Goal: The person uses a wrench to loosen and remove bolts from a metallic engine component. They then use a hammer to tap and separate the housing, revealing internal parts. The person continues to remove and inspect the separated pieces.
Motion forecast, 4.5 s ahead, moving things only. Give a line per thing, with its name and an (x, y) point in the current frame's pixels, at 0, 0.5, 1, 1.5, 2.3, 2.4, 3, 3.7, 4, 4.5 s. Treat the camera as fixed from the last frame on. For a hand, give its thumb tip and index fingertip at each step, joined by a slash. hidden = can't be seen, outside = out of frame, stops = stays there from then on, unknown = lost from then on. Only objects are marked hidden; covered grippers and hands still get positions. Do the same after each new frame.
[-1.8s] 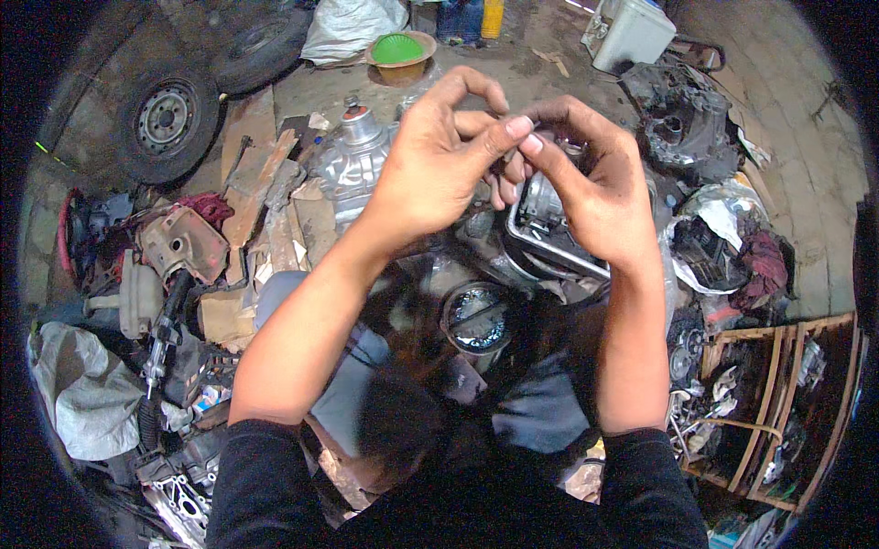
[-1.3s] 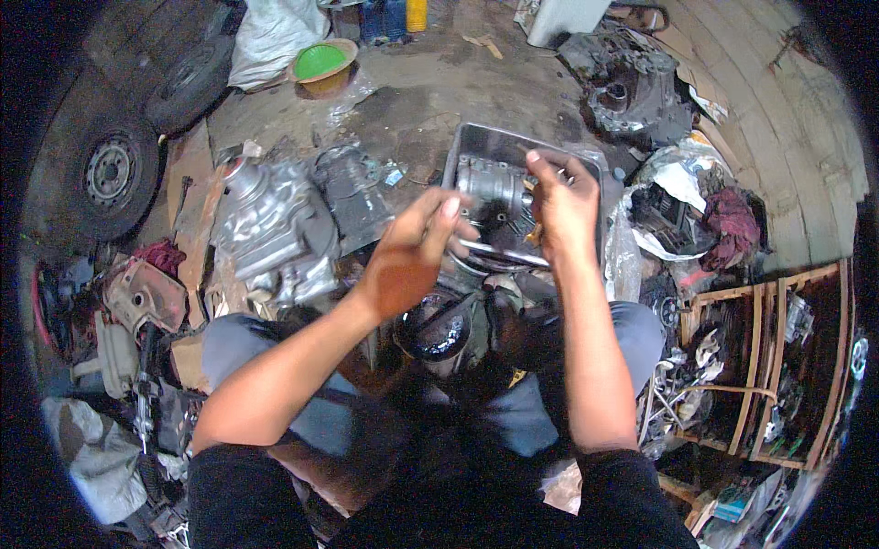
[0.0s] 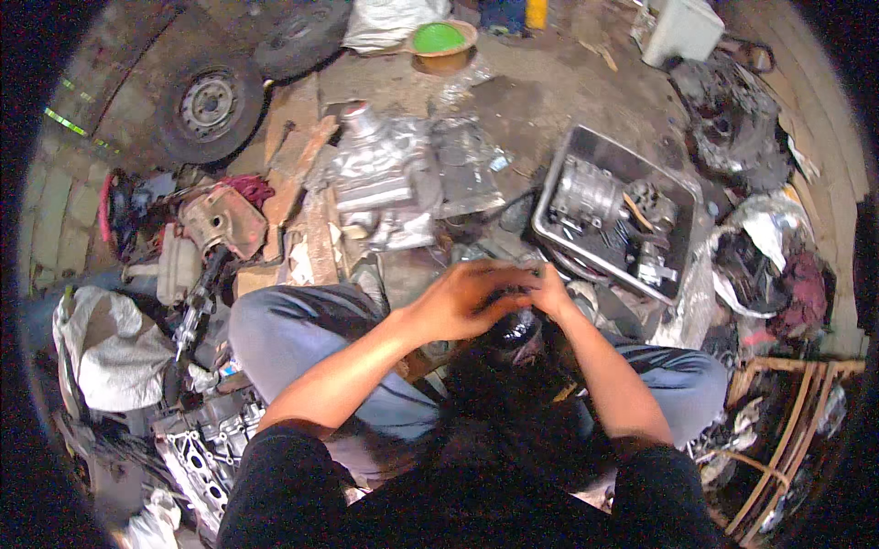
silver compressor housing: (385, 196) (385, 196) (391, 195) (380, 232) (351, 236) (352, 236) (370, 237) (353, 155) (380, 147) (399, 152)
compressor front cover with shaft and scroll: (364, 135) (364, 135) (381, 126) (370, 184) (374, 183) (377, 179) (401, 197) (377, 200) (393, 193) (402, 217)
left hand: (520, 300)/(531, 281) (362, 69)/(361, 47) (409, 119)/(404, 114) (402, 170)/(398, 165) (271, 106)/(381, 102) (288, 100)/(385, 107) (337, 102)/(440, 135) (286, 92)/(412, 102) (358, 105)/(409, 116) (381, 148)/(387, 143)
right hand: (516, 276)/(519, 271) (499, 204)/(508, 216) (468, 173)/(478, 171) (453, 197)/(460, 173) (388, 201)/(393, 142) (387, 195)/(399, 144) (411, 222)/(415, 173) (429, 227)/(397, 189) (437, 233)/(404, 195) (440, 267)/(405, 247)

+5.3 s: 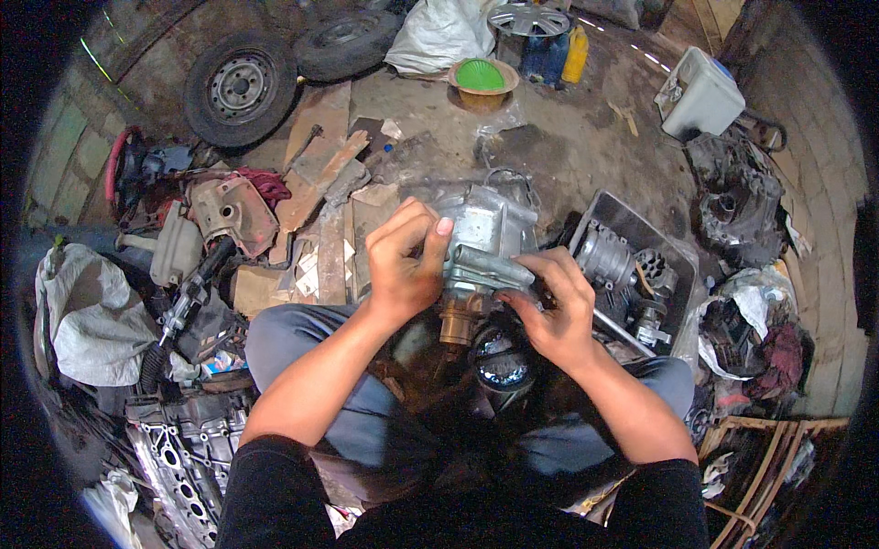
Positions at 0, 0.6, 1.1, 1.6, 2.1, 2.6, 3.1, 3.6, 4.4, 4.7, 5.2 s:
silver compressor housing: (483, 231) (480, 238) (466, 220) (456, 211) (453, 195) (465, 199) (511, 222) (516, 232) (534, 253) (526, 243) (517, 247)
compressor front cover with shaft and scroll: (464, 299) (465, 305) (461, 285) (459, 268) (453, 254) (477, 253) (524, 275) (541, 278) (564, 298) (557, 291) (548, 291)
left hand: (447, 220)/(433, 241) (416, 224)/(425, 258) (349, 164)/(415, 229) (414, 204)/(412, 225) (456, 126)/(465, 153) (479, 157)/(475, 170) (533, 178)/(508, 172) (549, 192)/(521, 176) (556, 206)/(536, 186) (552, 190)/(524, 169) (546, 191)/(521, 165)
right hand: (506, 295)/(521, 261) (510, 304)/(522, 266) (505, 263)/(524, 241) (506, 232)/(523, 218) (492, 219)/(512, 211) (507, 210)/(520, 205) (544, 270)/(581, 238) (537, 305)/(548, 298) (561, 313)/(574, 305) (547, 300)/(561, 299) (541, 301)/(553, 282)

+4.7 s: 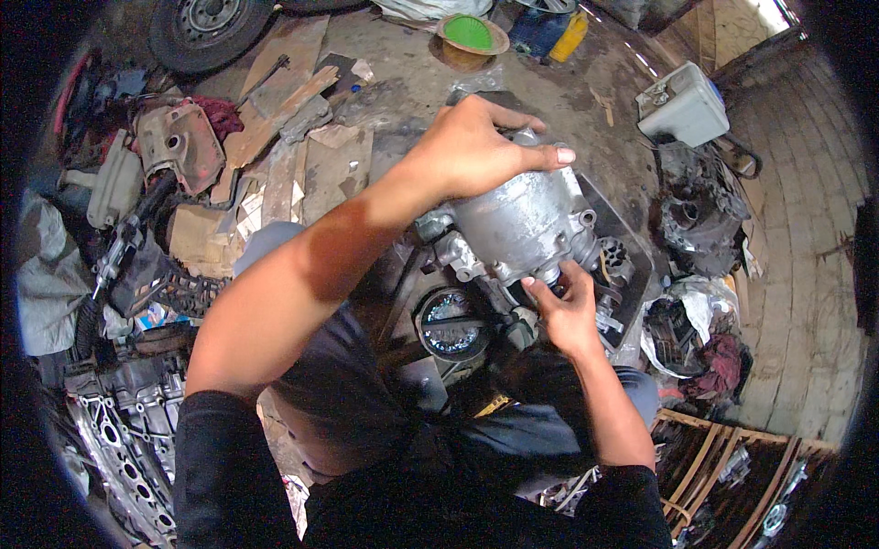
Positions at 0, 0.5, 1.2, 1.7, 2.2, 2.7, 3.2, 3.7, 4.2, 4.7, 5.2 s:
silver compressor housing: (515, 213) (502, 215) (468, 165) (494, 181) (453, 166) (474, 170) (466, 167) (453, 153) (425, 125) (422, 112) (463, 147)
compressor front cover with shaft and scroll: (541, 269) (529, 268) (514, 216) (530, 231) (492, 222) (501, 232) (488, 228) (475, 214) (447, 185) (440, 170) (475, 210)
L-shaped socket wrench: hidden hidden hidden (462, 357) (462, 357) (462, 357) (469, 344) (481, 350) stops
left hand: (565, 163)/(526, 134) (557, 163)/(524, 128) (509, 123)/(490, 101) (532, 138)/(520, 110) (500, 120)/(481, 95) (516, 121)/(500, 97) (511, 118)/(489, 93) (500, 102)/(484, 80) (466, 73)/(451, 59) (455, 69)/(444, 52) (506, 106)/(495, 80)
right hand: (524, 276)/(537, 277) (515, 276)/(527, 256) (526, 257)/(543, 235) (582, 306)/(578, 304) (498, 339)/(495, 338) (452, 358)/(470, 350) (447, 362)/(457, 366) (462, 378)/(478, 372) (490, 391)/(506, 394) (494, 387)/(507, 394) (548, 366)/(545, 368)

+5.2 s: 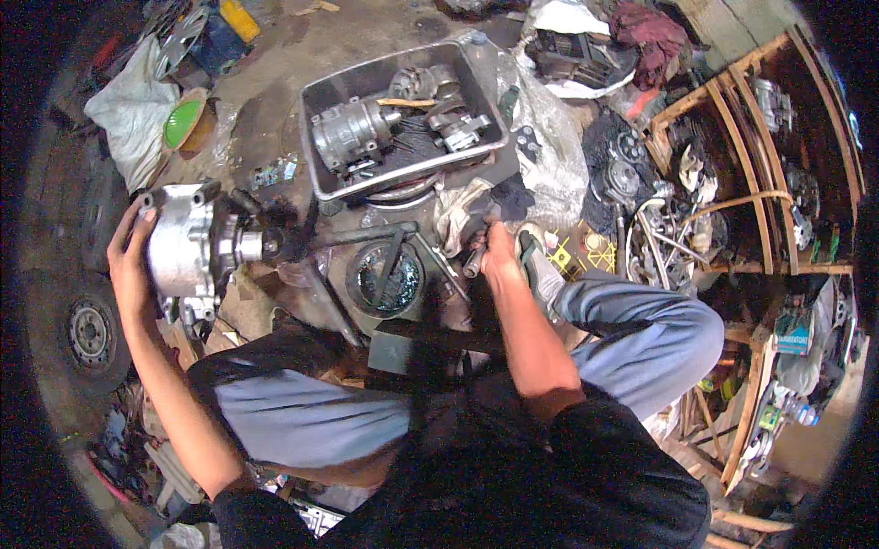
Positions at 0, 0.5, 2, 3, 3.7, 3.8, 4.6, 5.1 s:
silver compressor housing: (179, 247) (200, 245) (224, 250) (238, 243) (240, 235) (240, 237) (241, 239) (232, 221)
steel-handled hammer: (477, 261) (591, 194) (290, 261) (239, 272) (217, 295) (252, 275) (263, 292) (242, 279)
left hand: (148, 214)/(145, 199) (173, 210)/(164, 194) (190, 203)/(179, 182) (198, 193)/(189, 166) (204, 193)/(194, 166) (203, 192)/(192, 166) (204, 190)/(193, 163) (202, 176)/(191, 155)
right hand: (487, 215)/(486, 220) (556, 185)/(562, 207) (257, 278)/(260, 200) (269, 270)/(199, 246) (224, 295)/(192, 262) (265, 284)/(229, 255) (291, 274)/(208, 261) (267, 270)/(196, 247)

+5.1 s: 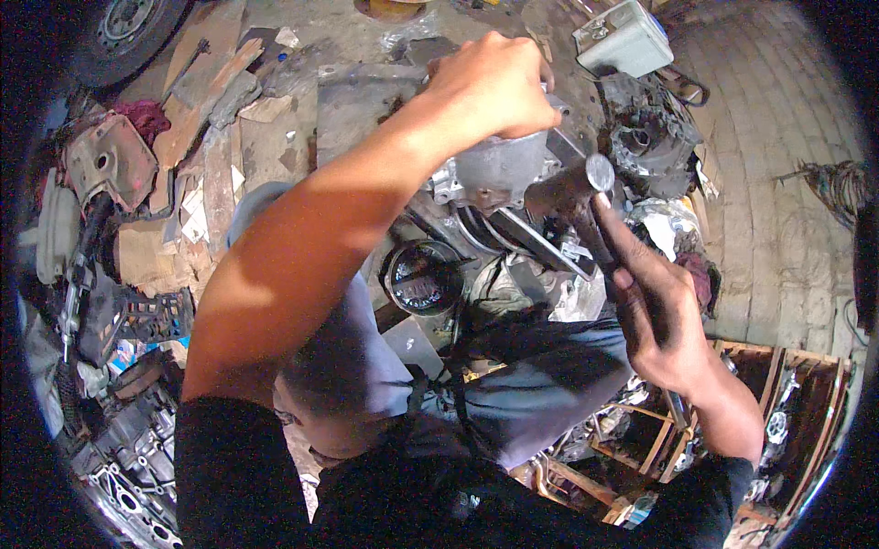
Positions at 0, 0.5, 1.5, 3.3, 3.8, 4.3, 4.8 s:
silver compressor housing: (494, 154) (494, 150) (492, 143) (457, 115) (437, 101) (398, 86) (403, 79)
compressor front cover with shaft and scroll: hidden hidden hidden (471, 177) (456, 160) (451, 142) (458, 136)
steel-handled hammer: (618, 274) (615, 248) (614, 253) (481, 259) (468, 247) (477, 233) (487, 229)
left hand: (544, 114)/(537, 81) (546, 113)/(534, 80) (546, 109)/(534, 76) (504, 88)/(478, 47) (468, 62)/(442, 29) (421, 39)/(406, 23) (414, 39)/(397, 22)
right hand: (628, 288)/(598, 203) (617, 245)/(594, 177) (607, 246)/(585, 183) (492, 189)/(470, 199) (475, 180)/(461, 191) (480, 173)/(466, 191) (476, 164)/(472, 164)

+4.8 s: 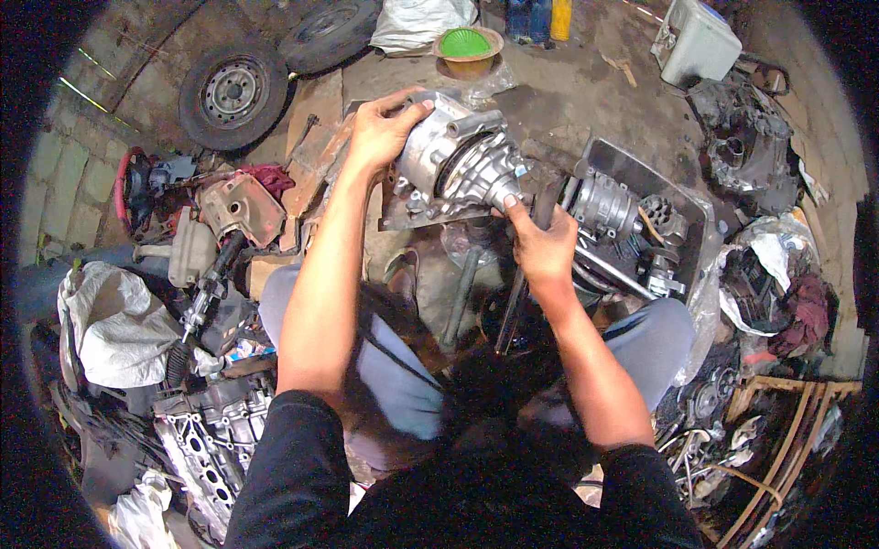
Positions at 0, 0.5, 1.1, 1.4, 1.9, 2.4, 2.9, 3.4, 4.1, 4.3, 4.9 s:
silver compressor housing: (437, 140) (433, 141) (443, 144) (441, 147) (445, 149) (449, 143) (435, 151) (426, 149) (405, 139) (426, 150) (430, 158)
compressor front cover with shaft and scroll: (489, 178) (488, 195) (498, 215) (499, 201) (520, 183) (536, 173) (534, 191) (542, 193) (533, 193) (530, 193) (525, 193)
steel-handled hammer: (529, 261) (546, 255) (550, 270) (548, 269) (537, 273) (541, 276) (541, 278) (542, 279) (543, 274) stops
left hand: (429, 107)/(421, 95) (422, 110)/(418, 99) (431, 106)/(425, 96) (436, 105)/(429, 95) (440, 104)/(432, 92) (444, 101)/(435, 93) (413, 93)/(413, 97) (387, 99)/(397, 103) (355, 114)/(385, 106) (376, 114)/(410, 114) (394, 117)/(417, 121)
right hand: (506, 201)/(511, 202) (517, 222)/(539, 204) (539, 229)/(551, 226) (548, 211)/(557, 217) (566, 198)/(566, 203) (579, 199)/(566, 203) (580, 211)/(563, 215) (582, 213)/(567, 219) (579, 210)/(566, 215) (577, 211)/(566, 216) (571, 209)/(563, 213)

